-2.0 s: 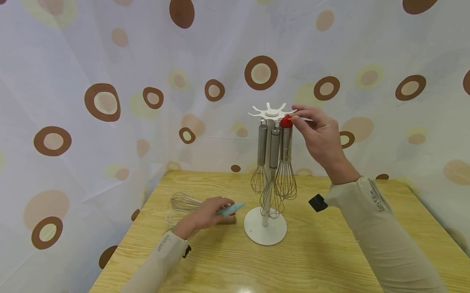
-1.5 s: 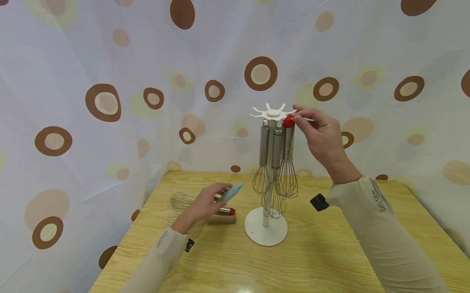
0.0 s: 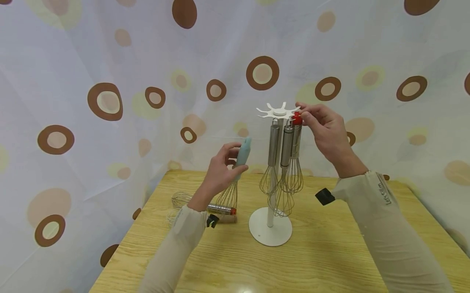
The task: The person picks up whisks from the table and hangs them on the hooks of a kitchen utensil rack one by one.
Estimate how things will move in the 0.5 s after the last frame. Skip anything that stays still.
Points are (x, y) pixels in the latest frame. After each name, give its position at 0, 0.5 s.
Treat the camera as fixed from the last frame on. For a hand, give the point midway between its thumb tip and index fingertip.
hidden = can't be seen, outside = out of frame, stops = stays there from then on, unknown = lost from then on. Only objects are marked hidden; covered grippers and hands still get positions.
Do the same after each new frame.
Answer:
left hand: (249, 155) (254, 137)

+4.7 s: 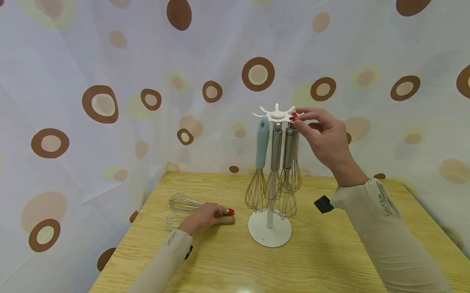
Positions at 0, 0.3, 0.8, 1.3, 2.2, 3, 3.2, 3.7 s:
wooden-handled whisk: (209, 221) (208, 221) (207, 221) (213, 210) (227, 179) (242, 161) (247, 157) (249, 151)
left hand: (231, 214) (231, 215) (230, 217) (234, 202) (242, 167) (258, 140) (261, 135) (264, 129)
right hand: (299, 123) (299, 122) (303, 121) (303, 120) (312, 118) stops

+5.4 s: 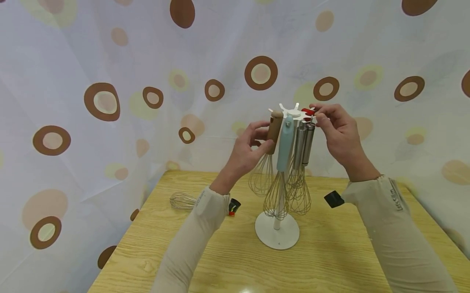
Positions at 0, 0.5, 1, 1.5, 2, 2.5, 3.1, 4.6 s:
wooden-handled whisk: (269, 151) (283, 155) stops
steel whisk with red cap: (200, 205) (200, 205) (200, 205) (200, 205) (200, 205) (200, 205) (203, 206) (228, 184)
left hand: (275, 134) (254, 160) (242, 187) (240, 195) (236, 202) (234, 203) (231, 206) (248, 174)
right hand: (319, 117) (323, 116) (324, 114) (324, 114) (329, 115) (328, 120) stops

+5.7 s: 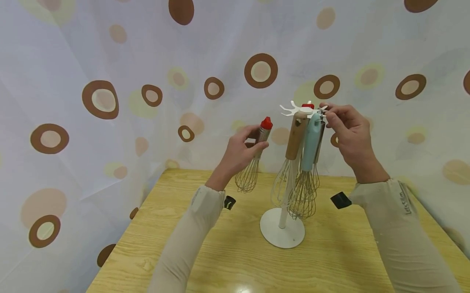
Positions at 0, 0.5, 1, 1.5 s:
steel whisk with red cap: (256, 155) (264, 151) (268, 153) (275, 154)
left hand: (270, 136) (280, 132) (286, 133) (288, 133)

